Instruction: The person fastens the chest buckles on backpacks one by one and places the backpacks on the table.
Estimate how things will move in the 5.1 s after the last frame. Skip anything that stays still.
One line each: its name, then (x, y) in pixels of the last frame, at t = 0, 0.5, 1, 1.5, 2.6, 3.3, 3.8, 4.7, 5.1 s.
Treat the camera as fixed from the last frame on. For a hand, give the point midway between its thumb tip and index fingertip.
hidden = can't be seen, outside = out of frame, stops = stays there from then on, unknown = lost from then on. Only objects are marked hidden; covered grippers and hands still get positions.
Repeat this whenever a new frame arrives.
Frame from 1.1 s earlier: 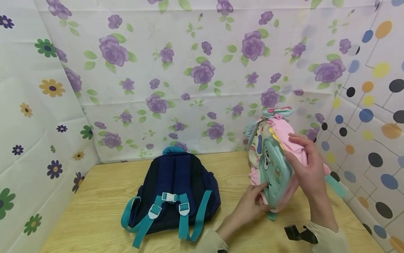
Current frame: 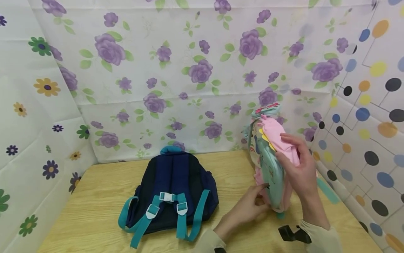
pink and mint backpack: (273, 161) (269, 162) (263, 163) (254, 165) (246, 168) (245, 170) (245, 171) (244, 173) (244, 175)
left hand: (265, 192) (254, 183) (246, 180) (240, 178) (225, 168) (217, 162) (217, 164) (212, 164) (210, 164)
right hand: (275, 145) (269, 147) (264, 149) (253, 153) (238, 159) (225, 167) (221, 170) (244, 161) (248, 165)

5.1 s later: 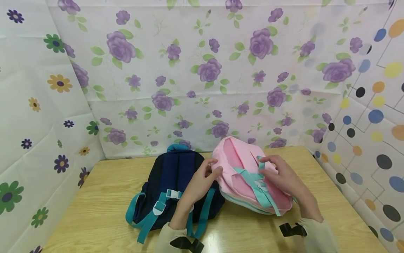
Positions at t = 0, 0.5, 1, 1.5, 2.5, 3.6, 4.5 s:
pink and mint backpack: (252, 175) (253, 177) (253, 177) (258, 177) (261, 179) stops
left hand: (217, 163) (217, 167) (219, 171) (224, 178) (226, 185) (268, 177) (266, 181)
right hand: (256, 165) (258, 174) (262, 177) (267, 177) (273, 177) (280, 178) (279, 179)

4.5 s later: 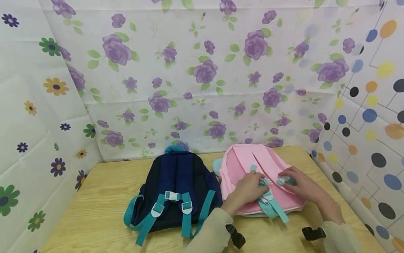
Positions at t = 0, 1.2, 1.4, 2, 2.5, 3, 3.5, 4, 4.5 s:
left hand: (263, 181) (259, 182) (258, 182) (258, 182) (257, 181) (252, 178) (246, 180) stops
right hand: (276, 179) (273, 179) (270, 180) (266, 183) (266, 180) (265, 176) (259, 178) (259, 180) (255, 180)

